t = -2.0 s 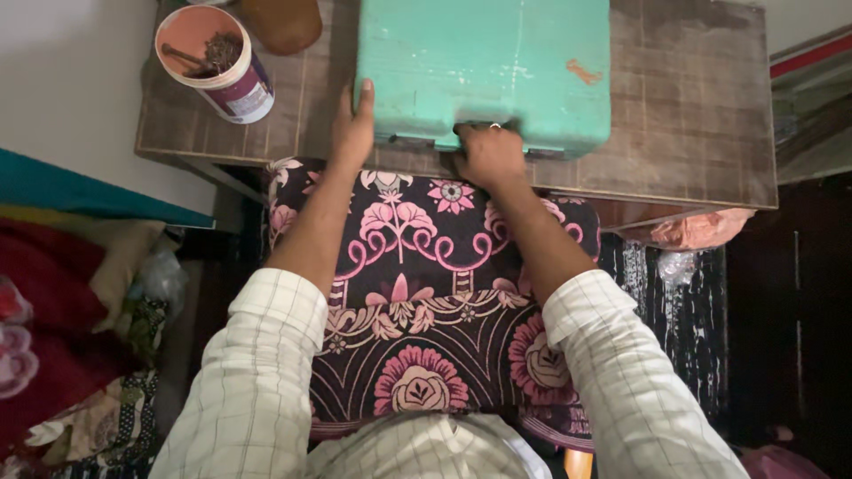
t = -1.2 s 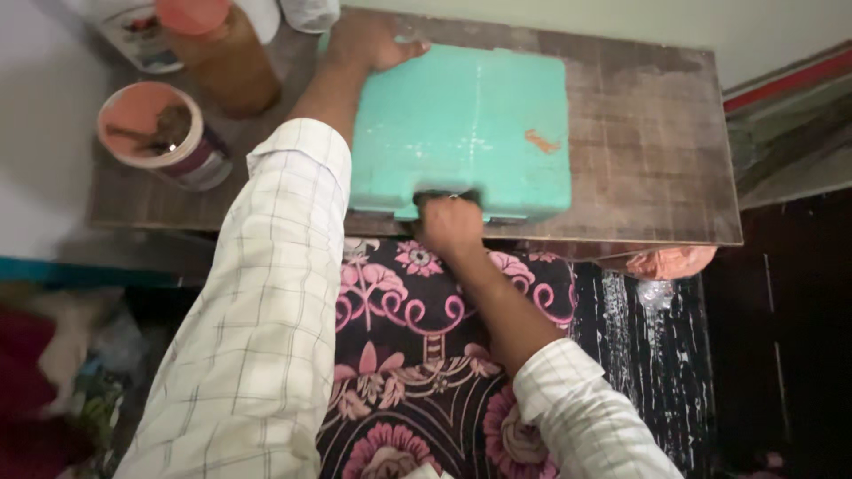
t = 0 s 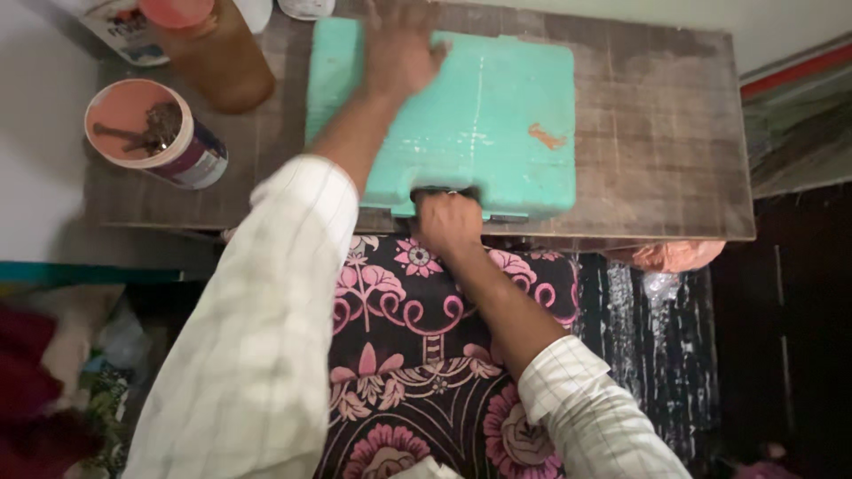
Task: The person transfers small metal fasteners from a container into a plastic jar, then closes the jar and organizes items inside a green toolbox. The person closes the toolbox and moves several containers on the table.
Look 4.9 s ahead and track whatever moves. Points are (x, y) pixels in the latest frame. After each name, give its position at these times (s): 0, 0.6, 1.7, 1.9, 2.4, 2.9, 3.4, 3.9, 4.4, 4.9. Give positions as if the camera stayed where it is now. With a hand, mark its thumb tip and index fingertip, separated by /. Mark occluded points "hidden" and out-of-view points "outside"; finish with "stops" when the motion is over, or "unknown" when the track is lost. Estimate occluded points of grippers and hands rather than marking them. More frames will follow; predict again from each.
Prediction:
green plastic toolbox: (443, 120) (437, 128) outside outside outside outside outside outside stops
right hand: (416, 217)/(421, 206) (426, 201)/(441, 186) outside outside outside (531, 30)/outside (531, 3)/outside (497, 56)/(502, 63) (475, 96)/(455, 75) (431, 119)/(427, 116)

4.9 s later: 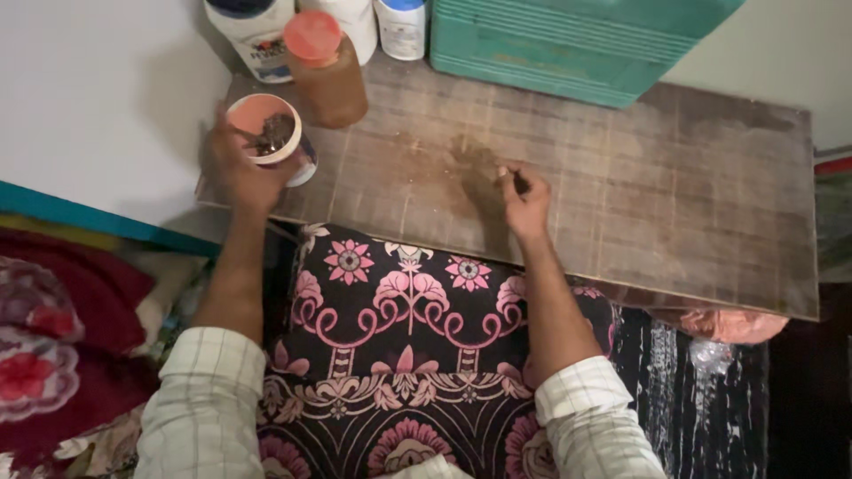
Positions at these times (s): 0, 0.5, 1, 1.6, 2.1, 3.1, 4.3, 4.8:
open pink tub of metal fasteners: (273, 141) (314, 157) (489, 161) (507, 152) (538, 137) (592, 118) (620, 114) (620, 114)
amber jar with red lid: (326, 71) (326, 71) (326, 71) (328, 71) (458, 96) (527, 88) (561, 88) (561, 88)
left hand: (306, 160)/(220, 104) (338, 172)/(302, 159) (483, 195)/(463, 145) (362, 86)/(289, 28) (471, 124)/(430, 55) (524, 124)/(499, 52) (422, 48)/outside (408, 39)/outside
right hand: (504, 169)/(500, 167) (506, 174)/(502, 171) (469, 201)/(504, 152) (487, 172)/(548, 130) (518, 163)/(589, 120) (565, 141)/(632, 114) (518, 176)/(546, 152) (440, 198)/(438, 175)

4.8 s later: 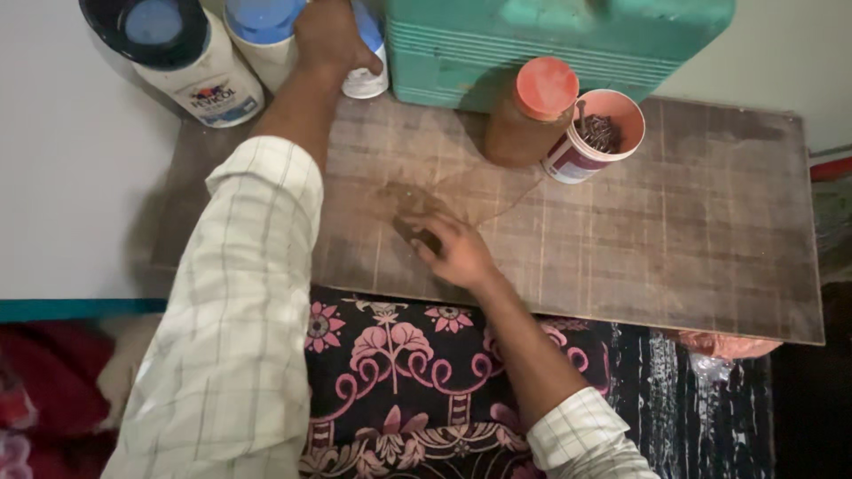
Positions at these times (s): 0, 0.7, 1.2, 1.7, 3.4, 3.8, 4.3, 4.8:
small white jar with blue lid: (363, 56) (446, 132) (470, 126) (454, 125) stops
large white jar with blue lid: (266, 37) (266, 37) (266, 37) (299, 67) (374, 119) stops
coil of black cable: (146, 23) (146, 23) (146, 23) (146, 23) (173, 45) (169, 37) (457, 189) (451, 195)
left hand: (370, 73)/(340, 24) (445, 157)/(438, 82) (474, 152)/(469, 70) (319, 71)/(298, 7) (138, 15)/(91, 21) (168, 44)/outside (428, 192)/(409, 160) (448, 196)/(450, 189)
right hand: (416, 246)/(411, 221) (420, 254)/(409, 229) (421, 257)/(411, 234) (423, 255)/(413, 235) (424, 249)/(414, 235) (433, 242)/(423, 227) (471, 200)/(458, 199) (451, 227)/(457, 223)

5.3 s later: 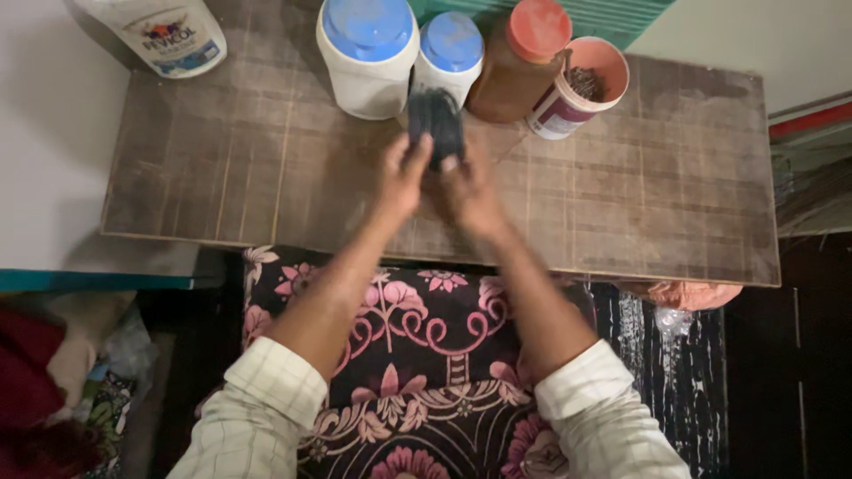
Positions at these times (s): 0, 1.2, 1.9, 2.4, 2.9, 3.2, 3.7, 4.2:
coil of black cable: (435, 128) (616, 66) (608, 66) stops
white Fevicol jar with blue lid: (160, 29) (160, 29) (160, 29) outside outside (237, 18) outside (431, 2)
left hand: (431, 144)/(419, 130) (464, 164)/(475, 150) (463, 176)/(459, 148) outside (181, 48)/outside (230, 62)/outside outside outside
right hand: (449, 161)/(449, 136) (647, 51)/(668, 35) (603, 68)/(673, 41) (401, 217)/(392, 206) (391, 214)/(382, 204) (396, 220)/(383, 208) (407, 225)/(395, 213) (411, 227)/(400, 217)

